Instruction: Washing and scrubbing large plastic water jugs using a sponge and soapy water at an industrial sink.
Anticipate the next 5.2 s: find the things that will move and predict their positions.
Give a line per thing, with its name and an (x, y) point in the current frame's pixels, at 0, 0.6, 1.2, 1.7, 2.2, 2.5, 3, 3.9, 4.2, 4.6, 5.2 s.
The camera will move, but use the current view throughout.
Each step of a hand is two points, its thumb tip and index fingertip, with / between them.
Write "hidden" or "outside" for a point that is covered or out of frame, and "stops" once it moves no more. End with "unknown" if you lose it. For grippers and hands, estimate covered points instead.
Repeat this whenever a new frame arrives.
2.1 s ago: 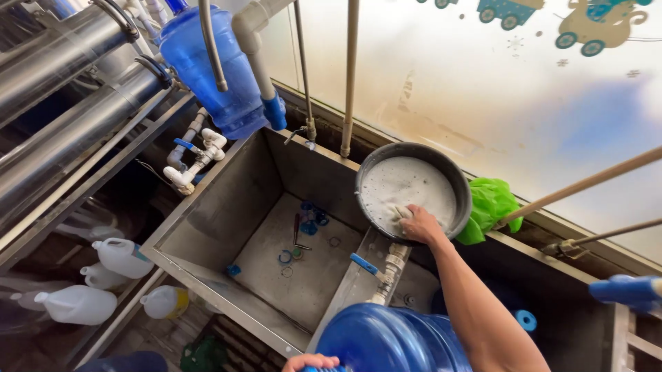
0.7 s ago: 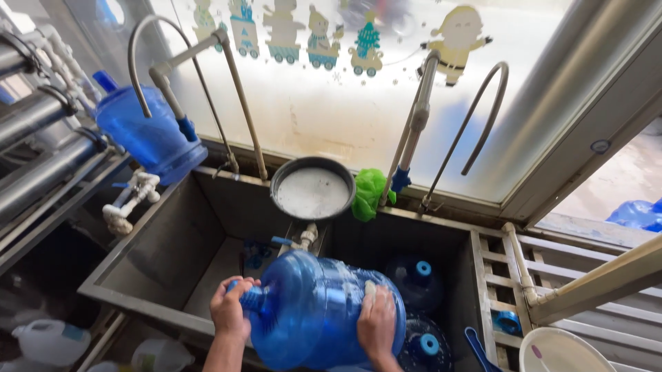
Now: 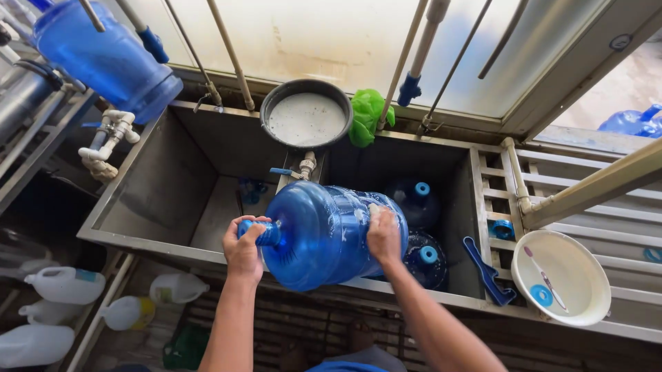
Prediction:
pale scrubbing sponge: (373, 211) (377, 218) (351, 172) (347, 194) (355, 198) (342, 204) (320, 193) (336, 189) (371, 222) (311, 175) (316, 223)
large blue water jug: (329, 236) (332, 233) (351, 203) (349, 223) (359, 223) (347, 229) (326, 229) (328, 231) (325, 236) (328, 229) (315, 232)
left hand: (267, 228)/(256, 220) (270, 222)/(253, 217) (354, 183)/(335, 171) unknown
right hand: (371, 215)/(374, 210) (372, 223)/(370, 214) (352, 176)/(348, 172) (342, 193)/(339, 190) (354, 200)/(350, 192) (342, 204)/(339, 196) (317, 201)/(312, 187) (334, 187)/(328, 180) (370, 228)/(369, 210) (311, 180)/(302, 173) (313, 234)/(313, 208)

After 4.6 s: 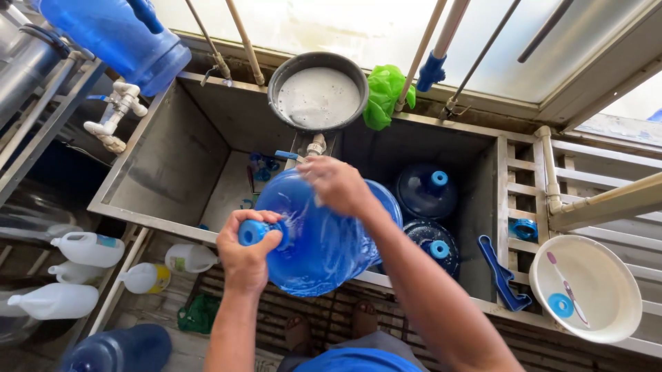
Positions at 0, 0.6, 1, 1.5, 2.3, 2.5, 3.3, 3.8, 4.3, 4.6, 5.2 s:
pale scrubbing sponge: (308, 168) (310, 224) (333, 182) (271, 227) (365, 219) (322, 197) (409, 241) (420, 230) (424, 229) (425, 223) (339, 202)
large blue water jug: (321, 234) (313, 230) (308, 230) (301, 226) (319, 224) (317, 229) (387, 181) (384, 172) (377, 159) stops
left hand: (283, 231)/(261, 218) (224, 219)/(209, 221) (234, 221)/(214, 212) (220, 216)/(205, 212) (254, 208)/(237, 195) (263, 217)/(247, 205) (401, 184)/(397, 174) (403, 180)/(400, 173) (388, 145)/(379, 142) (386, 147)/(369, 132) (321, 225)/(322, 219)
right hand: (308, 174)/(299, 166) (306, 236)/(307, 207) (331, 183)/(323, 176) (266, 236)/(273, 207) (359, 224)/(367, 210) (319, 208)/(323, 185) (413, 227)/(404, 225) (419, 221)/(420, 207) (423, 221)/(422, 214) (423, 215)/(419, 213) (337, 203)/(330, 199)

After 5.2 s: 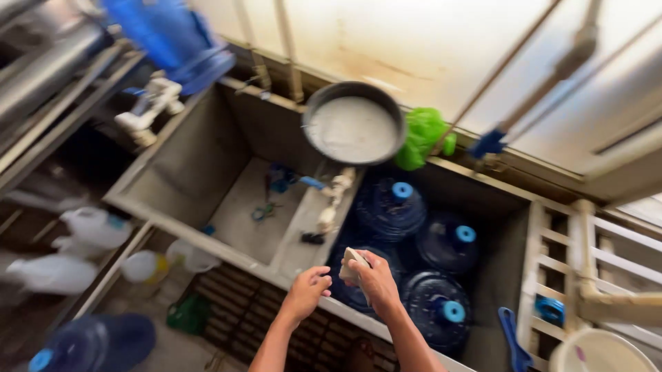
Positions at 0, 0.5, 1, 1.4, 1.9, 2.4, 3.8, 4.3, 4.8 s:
pale scrubbing sponge: (353, 262) (176, 322) (155, 322) (150, 317) (147, 335) outside (188, 307) (304, 262) (412, 220)
large violet-blue water jug: hidden outside outside outside outside outside outside (281, 277) (303, 222)
left hand: (327, 278)/(329, 268) outside outside outside outside outside outside (117, 239)/(97, 207) (264, 195)/(249, 175)
right hand: (350, 263)/(343, 255) (166, 311)/(170, 309) (141, 313)/(149, 312) (141, 309)/(146, 312) (134, 326)/(144, 333) outside (192, 293)/(190, 303) (385, 296)/(384, 295) (421, 215)/(418, 214)

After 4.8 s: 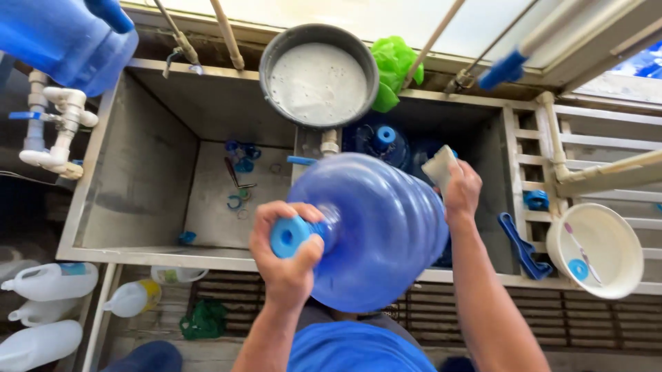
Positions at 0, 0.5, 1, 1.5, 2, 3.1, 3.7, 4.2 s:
pale scrubbing sponge: (440, 167) (335, 77) (352, 150) (437, 237) (389, 184) (418, 211) (356, 185) (375, 246)
large violet-blue water jug: (362, 231) (346, 204) (392, 238) (398, 247) (383, 257) (355, 244) (390, 272) (396, 278)
left hand: (323, 232)/(294, 215) (305, 250)/(325, 258) (354, 258)/(339, 251) (347, 257)/(328, 258) (333, 300)/(313, 289) (257, 278)/(233, 282) (377, 299)/(359, 294) (381, 308)/(375, 299)
right hand: (449, 160)/(442, 159) (333, 90)/(336, 74) (351, 154)/(348, 141) (437, 248)/(436, 220) (392, 184)/(379, 172) (418, 217)/(414, 202) (353, 200)/(345, 181) (376, 257)/(361, 233)

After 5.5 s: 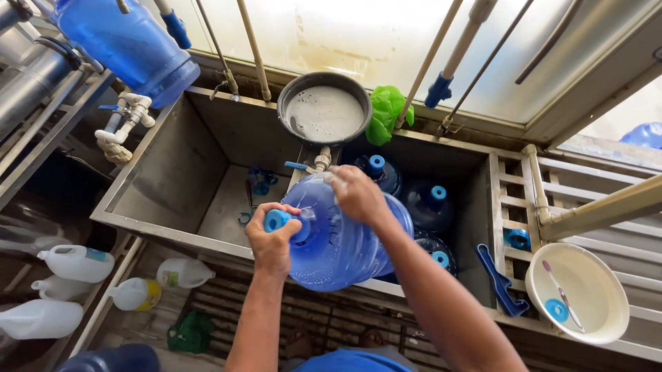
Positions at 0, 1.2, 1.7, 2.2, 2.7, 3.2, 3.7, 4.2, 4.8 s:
pale scrubbing sponge: (331, 178) (377, 202) (307, 210) (384, 221) (339, 178) (320, 236) (365, 199) (300, 229) (367, 227)
large violet-blue water jug: (339, 231) (318, 245) (326, 242) (323, 234) (325, 229) (327, 244) (317, 246) stops
left hand: (300, 224)/(286, 211) (220, 252)/(205, 240) (231, 228)/(218, 227) (230, 226)/(219, 229) (254, 244)/(234, 225) (226, 237)/(222, 240) (220, 238)/(209, 237) (244, 235)/(225, 227) (230, 236)/(210, 234)
right hand: (335, 185)/(330, 175) (378, 210)/(374, 197) (309, 221)/(303, 203) (379, 228)/(385, 211) (338, 184)/(329, 178) (321, 246)/(319, 222) (363, 201)/(359, 195) (297, 228)/(292, 207) (365, 227)/(365, 217)

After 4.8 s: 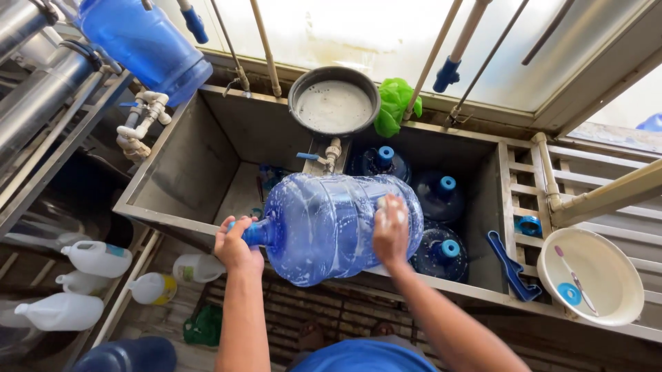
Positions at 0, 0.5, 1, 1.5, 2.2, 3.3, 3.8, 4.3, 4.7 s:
pale scrubbing sponge: (383, 207) (344, 166) (340, 212) (396, 179) hidden (411, 196) (267, 227) (176, 270) (139, 295)
large violet-blue water jug: (338, 227) (332, 213) (331, 220) (334, 218) (398, 191) (427, 192) (427, 192) (427, 192) hidden
left hand: (251, 219)/(231, 218) (274, 220)/(255, 210) (250, 221)/(237, 216) (255, 231)/(242, 214) (347, 147)/(336, 139) (335, 186)/(336, 179) (188, 260)/(187, 255) (79, 364)/(77, 365) outside
right hand: (381, 207)/(380, 197) (341, 170)/(336, 164) (339, 217)/(347, 195) (397, 189)/(394, 177) (471, 206)/(465, 217) (400, 201)/(400, 198) (257, 234)/(258, 229) (159, 260)/(166, 265) (123, 286)/(129, 306)

